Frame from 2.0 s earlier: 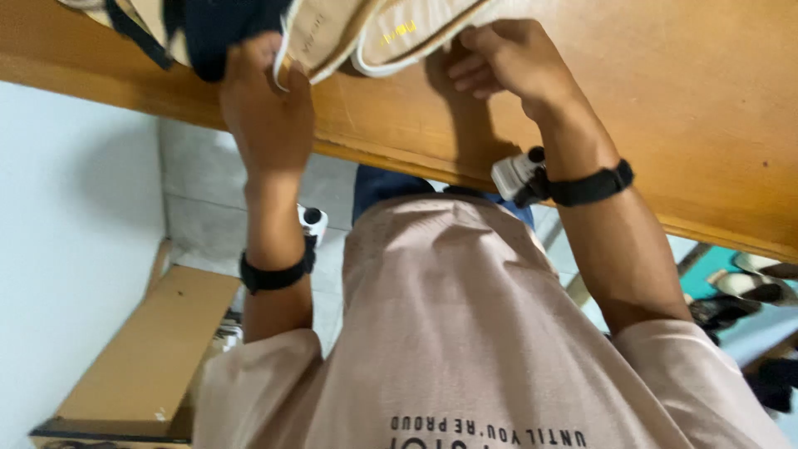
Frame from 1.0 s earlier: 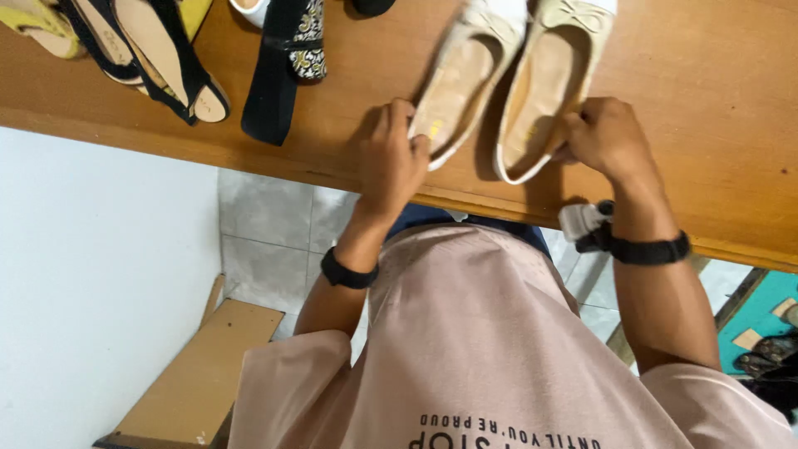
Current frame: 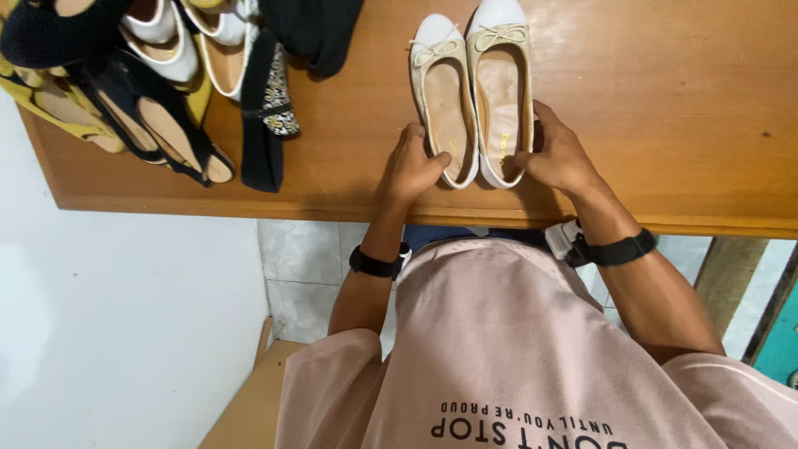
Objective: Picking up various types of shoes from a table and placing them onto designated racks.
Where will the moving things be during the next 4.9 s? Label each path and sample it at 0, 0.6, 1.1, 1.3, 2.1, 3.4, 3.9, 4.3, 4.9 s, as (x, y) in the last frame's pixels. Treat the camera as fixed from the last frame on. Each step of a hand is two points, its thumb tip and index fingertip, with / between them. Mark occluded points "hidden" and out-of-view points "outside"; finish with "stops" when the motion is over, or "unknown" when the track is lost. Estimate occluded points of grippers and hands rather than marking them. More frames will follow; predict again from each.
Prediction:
cream ballet flat with bow: (444, 102) (404, 98) (407, 96) (430, 80) (504, 62) (499, 75) (571, 128) (628, 173) (797, 289)
cream ballet flat with bow: (501, 94) (456, 83) (450, 73) (483, 56) (558, 58) (558, 83) (637, 152) (737, 233) outside
black loafer with gold embroidery: (293, 25) (282, 14) outside outside (361, 41) (379, 47) (446, 65) (454, 66) (454, 66)
black loafer with gold embroidery: (334, 32) (343, 13) (353, 7) (370, 6) (425, 57) (430, 70) (487, 96) stops
left hand: (445, 153)/(425, 132) (328, 68)/(319, 30) (343, 69)/(340, 67) (371, 78)/(368, 69) (381, 132)/(375, 127) (405, 139)/(393, 115) (454, 156)/(442, 130) (632, 262)/(632, 218) (744, 356)/(775, 332)
right hand: (513, 160)/(526, 102) (467, 130)/(493, 95) (417, 183)/(417, 150) (439, 170)/(446, 132) (488, 151)/(513, 116) (516, 147)/(540, 132) (600, 206)/(606, 198) (668, 293)/(683, 284) (789, 414)/outside

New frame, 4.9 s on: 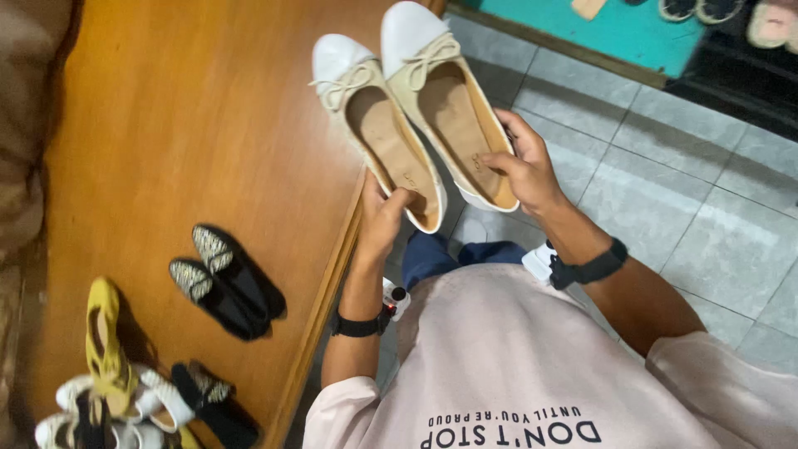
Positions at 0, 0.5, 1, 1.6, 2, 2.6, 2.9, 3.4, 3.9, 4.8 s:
cream ballet flat with bow: (378, 131) outside outside outside outside outside outside outside outside outside
cream ballet flat with bow: (449, 110) outside outside outside outside outside outside outside outside outside
left hand: (406, 191)/(398, 160) (544, 41)/outside outside outside outside outside outside outside unknown
right hand: (484, 161)/(482, 116) (663, 66)/(697, 13) outside unknown

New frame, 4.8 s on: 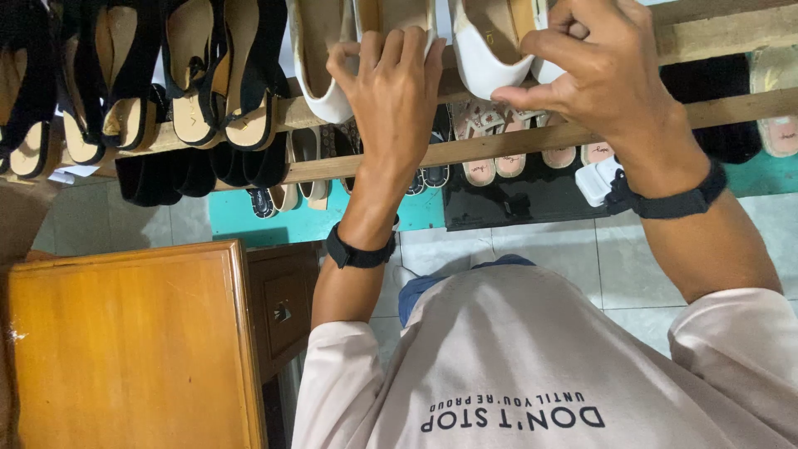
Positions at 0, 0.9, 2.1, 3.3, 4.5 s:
cream ballet flat with bow: (555, 37) (576, 45) (548, 56) hidden hidden
beige flat with white heel: (397, 31) (406, 42) (389, 51) hidden hidden
left hand: (439, 38)/(420, 42) (497, 85)/(484, 31) (354, 106)/(329, 75) outside outside
right hand: (505, 95)/(539, 51) (559, 76)/(598, 50) (378, 98)/(394, 75) outside outside

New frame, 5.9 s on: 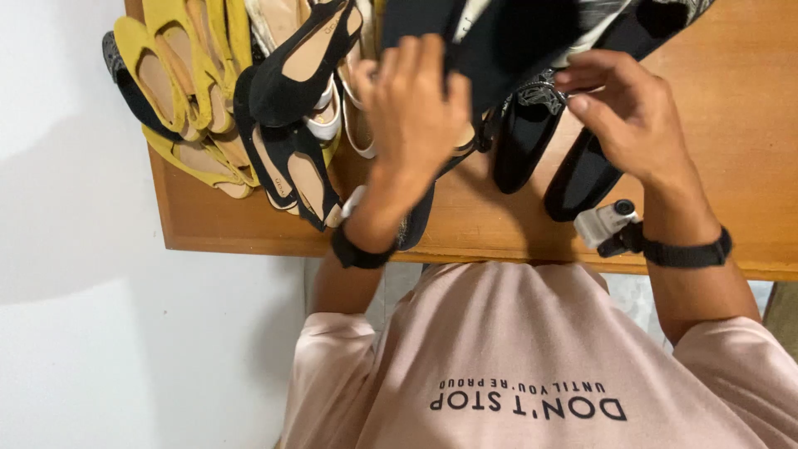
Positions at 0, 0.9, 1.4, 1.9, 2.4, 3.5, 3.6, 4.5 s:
black loafer with silver geometric pattern: (418, 27) outside (737, 158) outside outside outside outside outside
black loafer with silver geometric pattern: (517, 44) (796, 147) outside outside outside outside outside outside
left hand: (451, 73)/(437, 47) (755, 188)/(748, 159) (688, 208)/(677, 171) (753, 232)/(746, 199) outside outside outside outside
right hand: (568, 99)/(567, 71) outside outside outside outside outside outside outside

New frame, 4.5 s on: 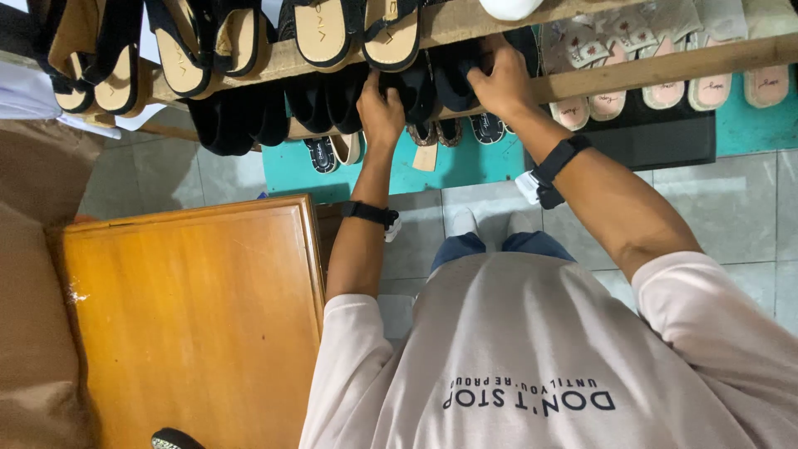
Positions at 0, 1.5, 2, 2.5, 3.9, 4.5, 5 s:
left hand: (389, 89)/(375, 67) (414, 108)/(391, 87) (309, 383)/(300, 377) outside outside outside outside
right hand: (471, 70)/(479, 42) (443, 105)/(452, 51) (393, 229)/(380, 223) (286, 431)/(279, 437) outside outside outside

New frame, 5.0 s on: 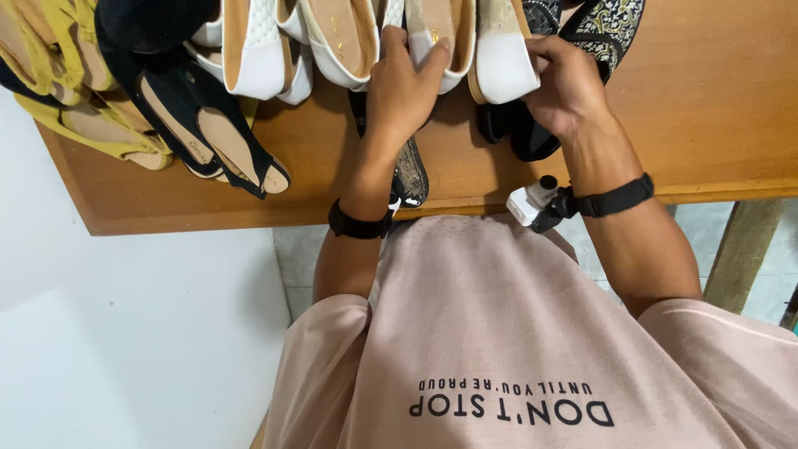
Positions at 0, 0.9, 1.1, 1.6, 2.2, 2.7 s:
cream ballet flat with white toe cap: (439, 40) (476, 76) (513, 87) (704, 131) outside outside
cream ballet flat with white toe cap: (503, 47) (559, 94) (589, 103) (768, 169) outside outside
left hand: (441, 47)/(412, 46) (460, 120)/(440, 84) (502, 156)/(485, 104) (695, 201)/(704, 166) outside outside
right hand: (540, 35)/(526, 39) (571, 118)/(584, 64) (585, 142)/(621, 77) (744, 246)/outside outside outside

